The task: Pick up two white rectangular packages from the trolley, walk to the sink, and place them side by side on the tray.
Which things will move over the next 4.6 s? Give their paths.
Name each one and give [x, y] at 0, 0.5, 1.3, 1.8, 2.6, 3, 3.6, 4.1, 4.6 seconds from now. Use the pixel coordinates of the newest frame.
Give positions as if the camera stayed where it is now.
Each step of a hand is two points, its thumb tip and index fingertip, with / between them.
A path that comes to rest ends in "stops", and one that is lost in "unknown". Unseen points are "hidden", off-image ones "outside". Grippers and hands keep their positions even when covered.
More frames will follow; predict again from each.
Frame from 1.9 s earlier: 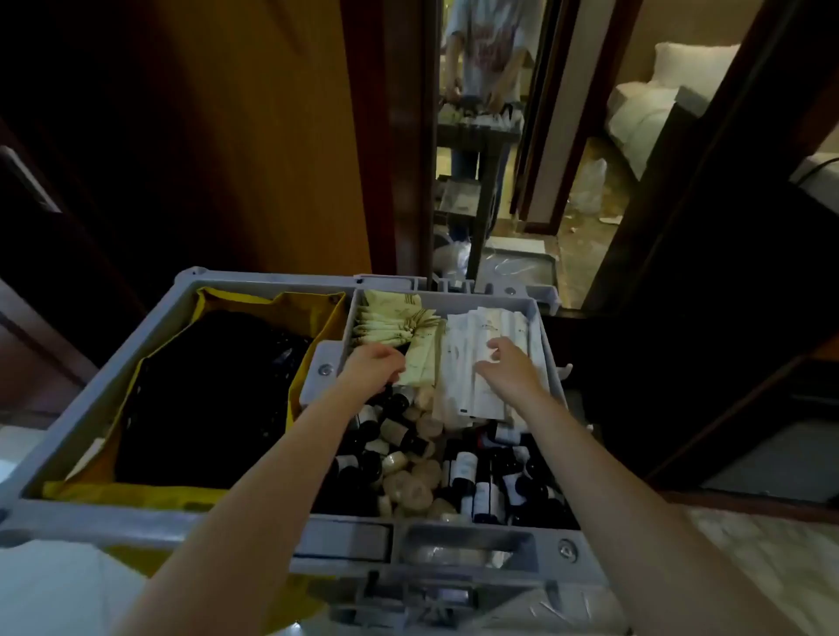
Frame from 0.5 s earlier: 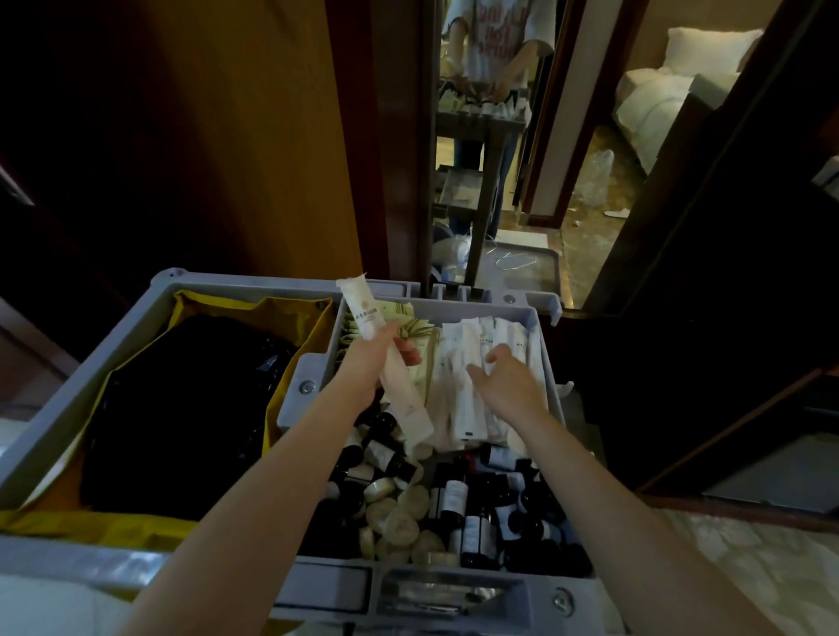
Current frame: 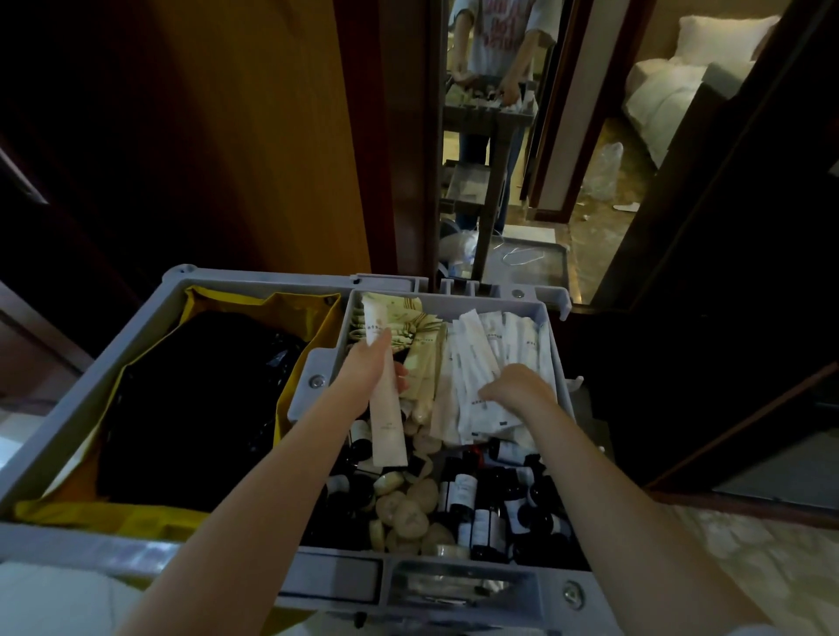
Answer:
long white amenity packet: [384, 382] [381, 380] outside outside hidden hidden hidden hidden hidden
long white amenity packet: [485, 365] [463, 342] [188, 523] outside hidden hidden hidden hidden hidden
left hand: [389, 331]/[395, 349] [381, 345]/[381, 336] [87, 625]/[109, 609] unknown
right hand: [479, 392]/[498, 389] [464, 344]/[462, 363] [218, 544]/[201, 544] outside unknown

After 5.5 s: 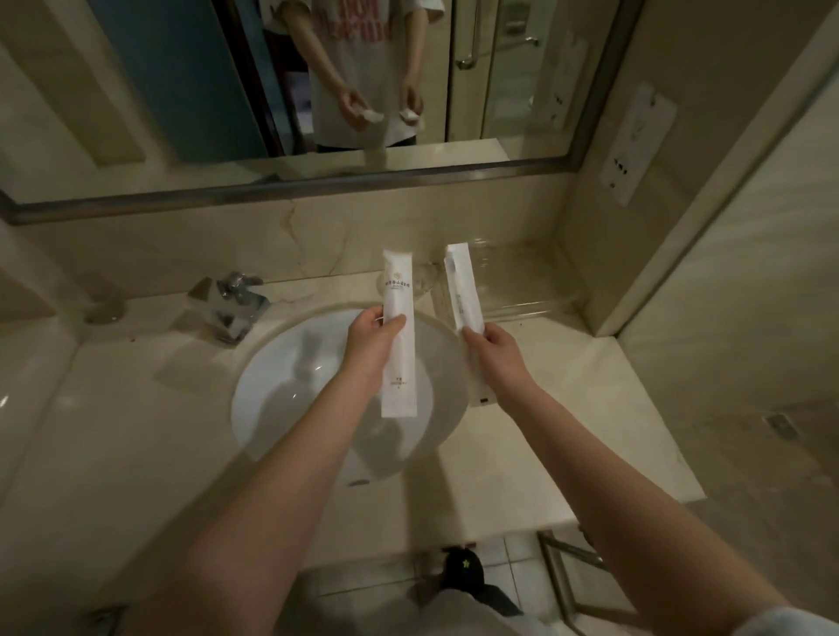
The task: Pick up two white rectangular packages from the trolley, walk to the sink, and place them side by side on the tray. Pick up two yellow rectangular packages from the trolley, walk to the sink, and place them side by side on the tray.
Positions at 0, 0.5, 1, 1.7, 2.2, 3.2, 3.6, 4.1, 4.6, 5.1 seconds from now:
long white amenity packet: [399, 334] [463, 311] [499, 311] [516, 289] [546, 272] [524, 282] [547, 277] [550, 272] stops
long white amenity packet: [468, 324] [511, 305] [530, 301] [546, 279] [564, 270] [546, 274] [571, 270] stops
left hand: [403, 320]/[401, 313] [468, 299]/[461, 295] [503, 315]/[497, 316] [527, 317]/[520, 316] [551, 305]/[559, 299] [530, 318]/[529, 312] [553, 312]/[555, 308] [558, 309]/[561, 307] [528, 290]/[532, 291] [478, 285]/[478, 287]
right hand: [466, 328]/[464, 342] [512, 311]/[512, 308] [538, 309]/[540, 307] [569, 310]/[575, 305] [586, 302]/[588, 301] [557, 305]/[563, 311] [578, 304]/[588, 310] [582, 306]/[583, 309] [578, 299]/[570, 305] [537, 291]/[532, 296]

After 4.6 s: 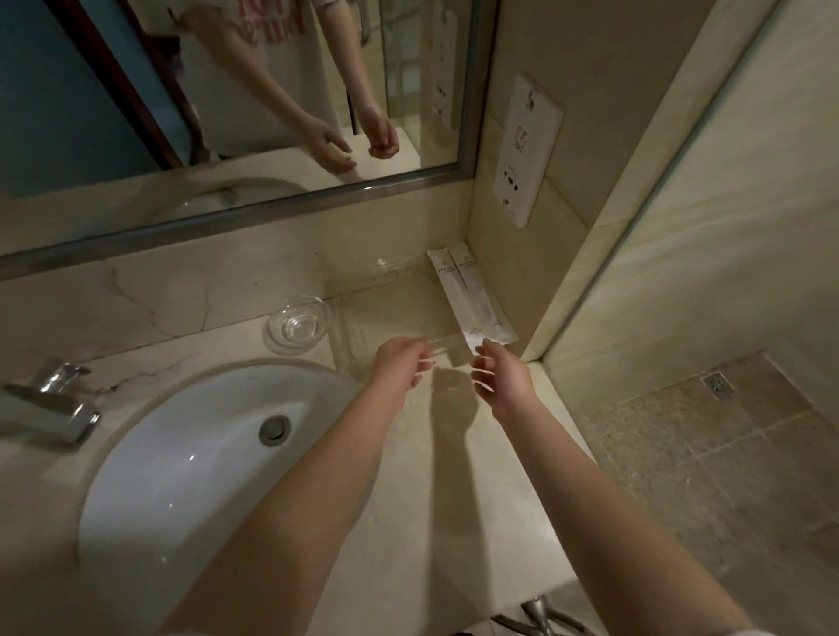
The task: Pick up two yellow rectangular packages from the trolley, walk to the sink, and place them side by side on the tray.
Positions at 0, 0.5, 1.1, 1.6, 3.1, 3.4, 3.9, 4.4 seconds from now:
left hand: [424, 340]/[426, 344] [347, 359]/[346, 364] [364, 473]/[359, 488] outside unknown
right hand: [483, 344]/[474, 352] [424, 354]/[419, 360] [432, 506]/[420, 510] outside unknown

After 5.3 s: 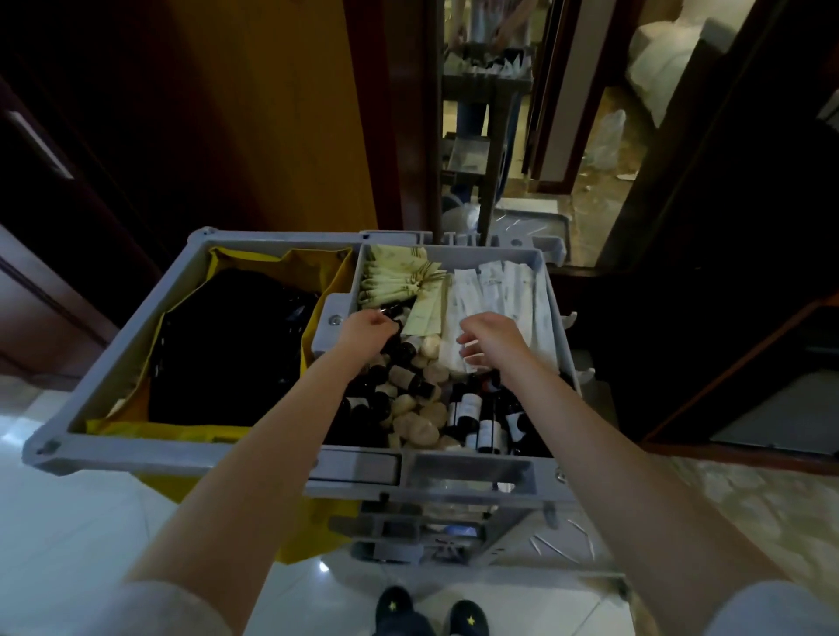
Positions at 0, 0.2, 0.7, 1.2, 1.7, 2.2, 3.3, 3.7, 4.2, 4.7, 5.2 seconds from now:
striped pale yellow packet: [422, 309] [422, 309] [422, 309] [428, 286] [402, 293] [360, 311] outside hidden hidden hidden hidden
striped pale yellow packet: [433, 311] [433, 311] [433, 296] [440, 287] [429, 292] [411, 303] outside hidden hidden hidden hidden
left hand: [397, 321]/[395, 330] [391, 324]/[388, 332] [394, 311]/[393, 319] [430, 278]/[428, 293] [391, 279]/[396, 301] [351, 302]/[361, 304] outside unknown
right hand: [462, 324]/[458, 331] [429, 309]/[442, 315] [413, 321]/[436, 323] [436, 322]/[447, 326] [446, 306]/[433, 318] [432, 329]/[425, 331] outside unknown

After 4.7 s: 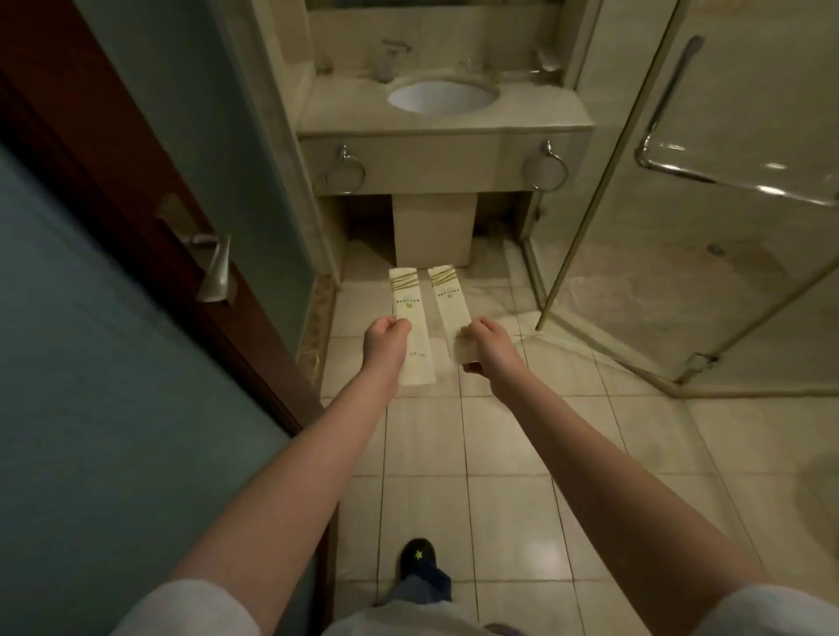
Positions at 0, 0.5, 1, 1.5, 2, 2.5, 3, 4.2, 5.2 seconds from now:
striped pale yellow packet: [412, 327] [435, 180] [461, 92] [470, 44] [499, 42] [514, 60] [518, 60] [524, 57] [523, 54]
striped pale yellow packet: [454, 313] [470, 168] [488, 87] [498, 41] [524, 43] [528, 54] stops
left hand: [406, 324]/[410, 324] [433, 176]/[435, 176] [460, 84]/[461, 88] [468, 35]/[467, 41] [497, 37]/[498, 37] [513, 52]/[514, 56] [509, 57]/[510, 56] [518, 61]/[521, 61] [510, 23]/[512, 17]
right hand: [465, 328]/[460, 330] [476, 176]/[480, 182] [494, 89]/[499, 93] [501, 41]/[502, 45] [525, 46]/[528, 44] [531, 55]/[537, 53] [531, 62]/[532, 63] [542, 62]/[541, 63] [532, 25]/[530, 30]

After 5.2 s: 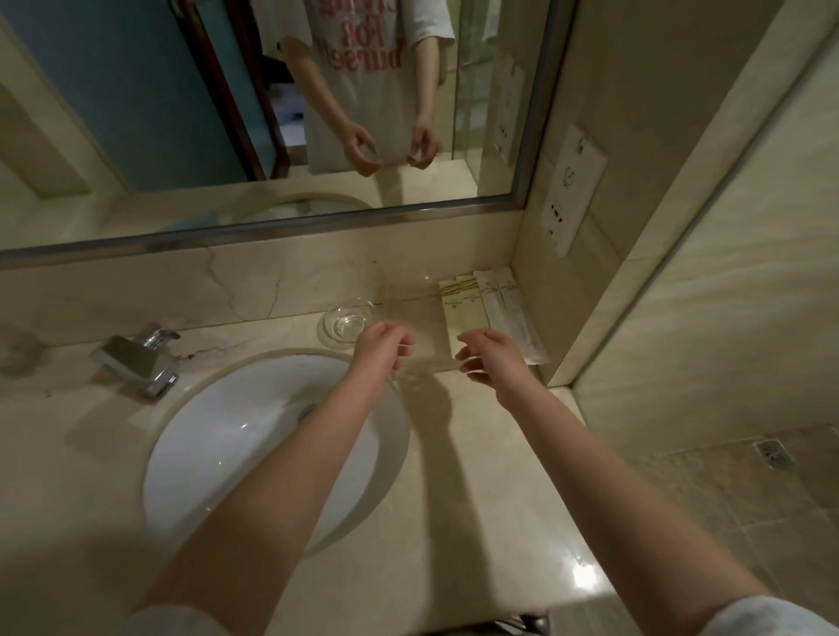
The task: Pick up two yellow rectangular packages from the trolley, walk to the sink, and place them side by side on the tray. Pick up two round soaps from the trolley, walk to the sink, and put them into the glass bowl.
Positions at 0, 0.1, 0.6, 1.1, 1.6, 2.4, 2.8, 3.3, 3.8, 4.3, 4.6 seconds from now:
left hand: [405, 330]/[407, 328] [409, 334]/[410, 333] [382, 388]/[380, 393] [496, 595]/[487, 607] outside unknown
right hand: [463, 337]/[459, 340] [464, 340]/[461, 344] [434, 412]/[431, 412] outside outside unknown

